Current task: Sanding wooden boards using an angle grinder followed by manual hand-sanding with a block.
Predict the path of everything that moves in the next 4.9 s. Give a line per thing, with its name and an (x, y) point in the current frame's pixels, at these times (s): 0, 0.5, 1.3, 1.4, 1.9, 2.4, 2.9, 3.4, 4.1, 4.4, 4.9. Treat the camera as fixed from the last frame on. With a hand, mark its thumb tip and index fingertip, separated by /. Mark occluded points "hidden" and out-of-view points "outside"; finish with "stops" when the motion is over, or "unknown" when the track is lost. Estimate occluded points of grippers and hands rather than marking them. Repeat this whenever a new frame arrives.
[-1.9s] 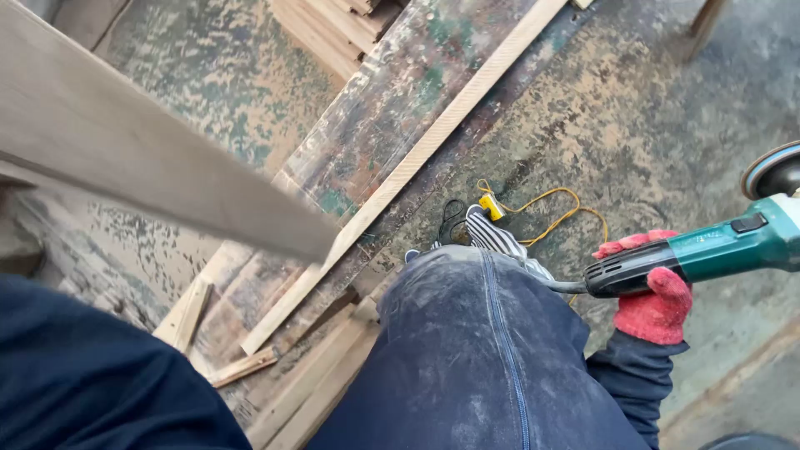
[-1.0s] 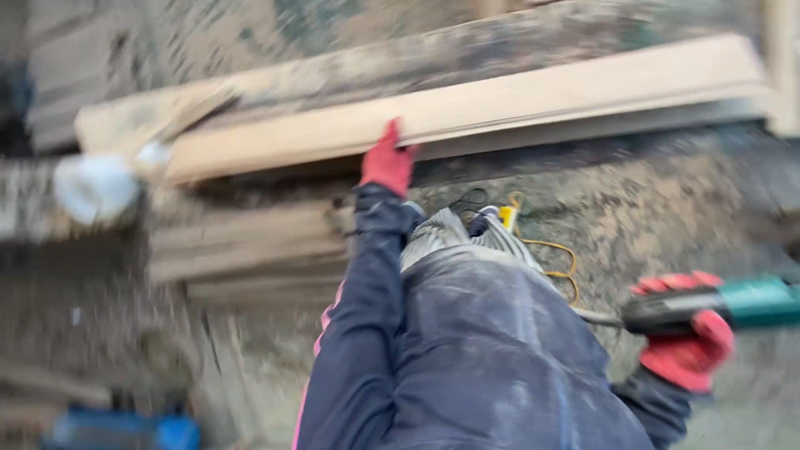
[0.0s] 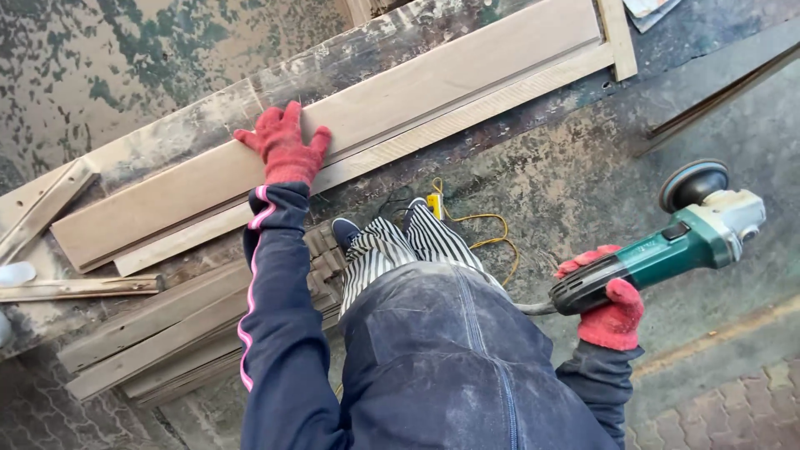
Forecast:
long wide wooden board: (344, 122) (381, 121) stops
teal angle grinder: (662, 254) (604, 214) (322, 209) (322, 209) (292, 217) (218, 245) (134, 275) (216, 238) (345, 180) (254, 217) (126, 279)
left hand: (324, 132)/(296, 108) (392, 148)/(341, 121) (361, 220)/(356, 203) (359, 220)/(356, 204) (321, 226)/(324, 214) (241, 243)/(250, 233) (154, 265)/(170, 257) (242, 233)/(252, 225) (375, 189)/(375, 178) (280, 217)/(287, 207) (160, 264)/(176, 256)
right hand: (614, 288)/(608, 249) (570, 261)/(560, 222) (321, 295)/(333, 260) (318, 293)/(333, 261) (295, 299)/(309, 266) (228, 317)/(241, 282) (147, 341)/(167, 304) (219, 313)/(235, 277) (331, 262)/(344, 230) (261, 292)/(273, 263) (125, 358)/(143, 321)

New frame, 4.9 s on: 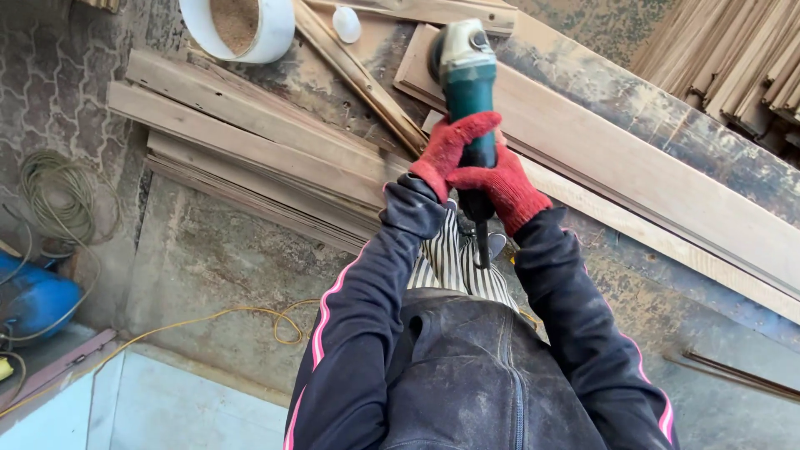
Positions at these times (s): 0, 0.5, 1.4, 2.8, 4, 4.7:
teal angle grinder: (471, 103) (461, 92) (446, 109) (597, 185) (526, 138) (659, 220)
left hand: (491, 119)/(478, 115) (482, 98)/(476, 106) (483, 111)/(468, 119) (628, 207)/(603, 182) (547, 145)/(528, 135) (688, 248)/(659, 217)
right hand: (434, 181)/(460, 160) (436, 174)/(455, 157) (434, 186)/(454, 165) (543, 251)/(562, 236) (503, 221)/(522, 200) (604, 274)/(617, 271)

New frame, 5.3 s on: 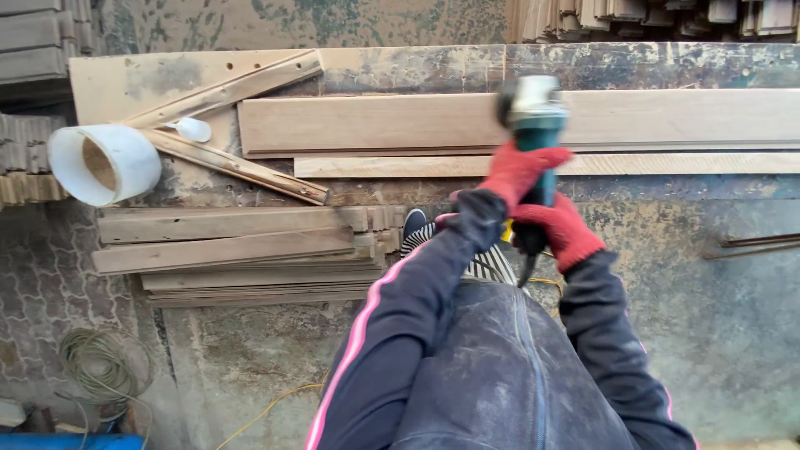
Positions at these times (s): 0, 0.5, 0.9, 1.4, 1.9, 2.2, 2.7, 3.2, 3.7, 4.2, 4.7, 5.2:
teal angle grinder: (535, 144) (495, 142) (372, 147) (582, 144) (493, 141) (545, 156) (511, 161) (452, 160) (378, 167) (478, 159) (321, 168) (409, 157)
left hand: (565, 158)/(547, 145) (525, 151)/(503, 139) (401, 139)/(384, 142) (611, 161)/(585, 146) (527, 149)/(506, 140) (577, 171)/(554, 155) (543, 175)/(522, 160) (483, 168)/(462, 157) (408, 165)/(393, 161) (508, 171)/(492, 157) (347, 160)/(335, 165) (437, 162)/(423, 156)
right hand: (508, 218)/(518, 203) (477, 220)/(492, 204) (386, 223)/(397, 198) (543, 212)/(553, 204) (476, 218)/(490, 202) (509, 230)/(519, 217) (485, 239)/(497, 225) (440, 241)/(453, 220) (382, 247)/(394, 220) (451, 242)/(463, 223) (331, 247)/(346, 219) (397, 240)/(413, 219)

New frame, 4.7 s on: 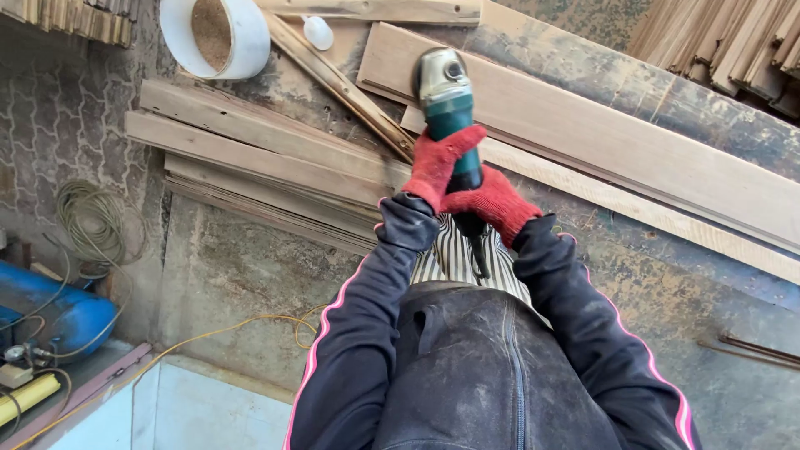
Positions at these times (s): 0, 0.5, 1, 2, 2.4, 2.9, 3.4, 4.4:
teal angle grinder: (452, 127) (544, 155) (503, 110) (452, 90) (638, 164) (658, 173) (607, 157) (554, 158)
left hand: (486, 132)/(461, 129) (577, 173)/(551, 157) (529, 120)/(514, 111) (490, 93)/(464, 94) (670, 191)/(641, 168) (688, 201)/(655, 179) (637, 173)/(609, 156) (597, 176)/(562, 163)
right hand: (430, 213)/(450, 189) (496, 233)/(515, 218) (482, 199)/(497, 181) (442, 179)/(455, 159) (575, 236)/(588, 228) (591, 241)/(602, 233) (565, 237)/(578, 226) (525, 243)/(540, 224)

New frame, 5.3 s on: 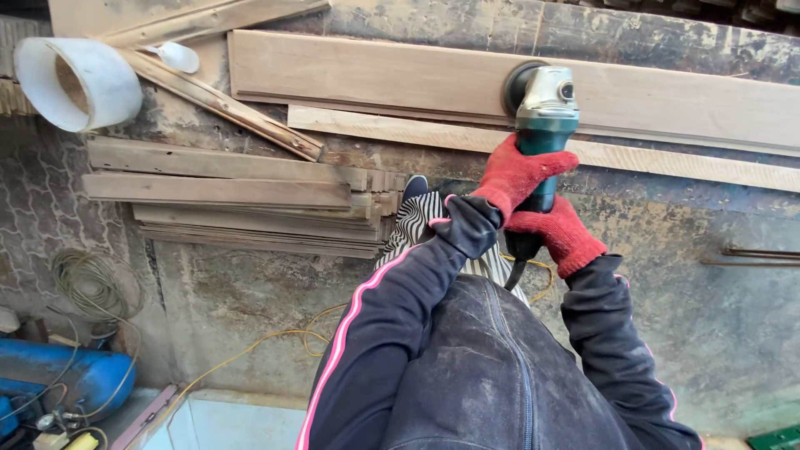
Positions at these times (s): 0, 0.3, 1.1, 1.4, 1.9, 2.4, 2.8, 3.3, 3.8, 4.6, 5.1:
teal angle grinder: (541, 144) (480, 134) (637, 160) (551, 133) (309, 91) (319, 87) (404, 105) (269, 99) (327, 105) (454, 128) (597, 160)
left hand: (577, 164)/(547, 144) (517, 147)/(489, 134) (668, 182)/(634, 160) (588, 152)/(561, 139) (341, 84)/(335, 88) (350, 80)/(349, 83) (432, 100)/(427, 96) (297, 82)/(301, 91) (357, 98)/(351, 95) (484, 134)/(469, 118) (629, 180)/(599, 156)
right hand: (500, 225)/(517, 213) (457, 225)/(472, 203) (588, 219)/(592, 211) (512, 206)/(517, 195) (312, 169)/(325, 160) (326, 163)/(338, 157) (387, 177)/(399, 170) (288, 168)/(306, 156) (320, 186)/(334, 166) (431, 204)/(440, 196) (552, 228)/(553, 222)

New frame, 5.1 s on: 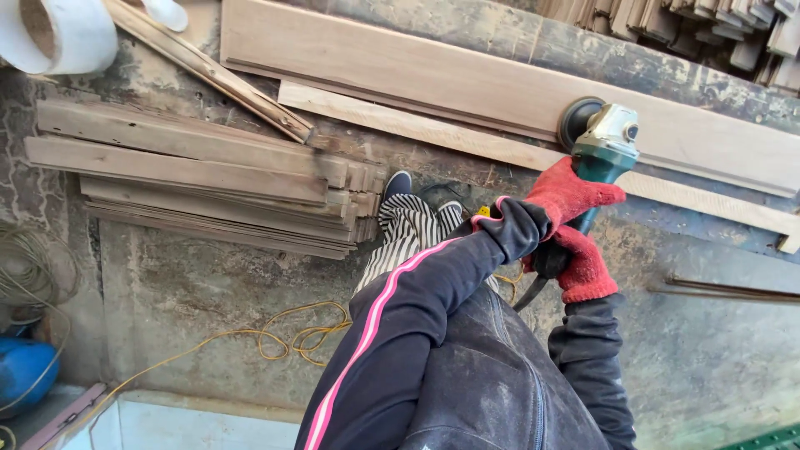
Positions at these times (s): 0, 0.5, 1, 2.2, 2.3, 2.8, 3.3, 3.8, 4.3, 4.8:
teal angle grinder: (594, 175) (408, 113) (260, 83) (354, 69) (332, 63) (333, 61) (495, 116) (272, 60) (360, 71) (304, 63)
left hand: (622, 196)/(590, 172) (447, 116)/(425, 106) (302, 72)/(287, 78) (387, 60)/(375, 63) (367, 54)/(357, 59) (377, 56)/(361, 59) (531, 122)/(506, 109) (311, 41)/(296, 51) (396, 63)/(377, 63) (339, 48)/(327, 54)
right hand: (549, 234)/(549, 229) (399, 195)/(407, 178) (282, 162)/(299, 149) (347, 154)/(359, 143) (330, 151)/(341, 138) (347, 148)/(358, 139) (466, 189)/(473, 186) (294, 137)/(308, 128) (370, 155)/(379, 147) (323, 142)/(335, 135)

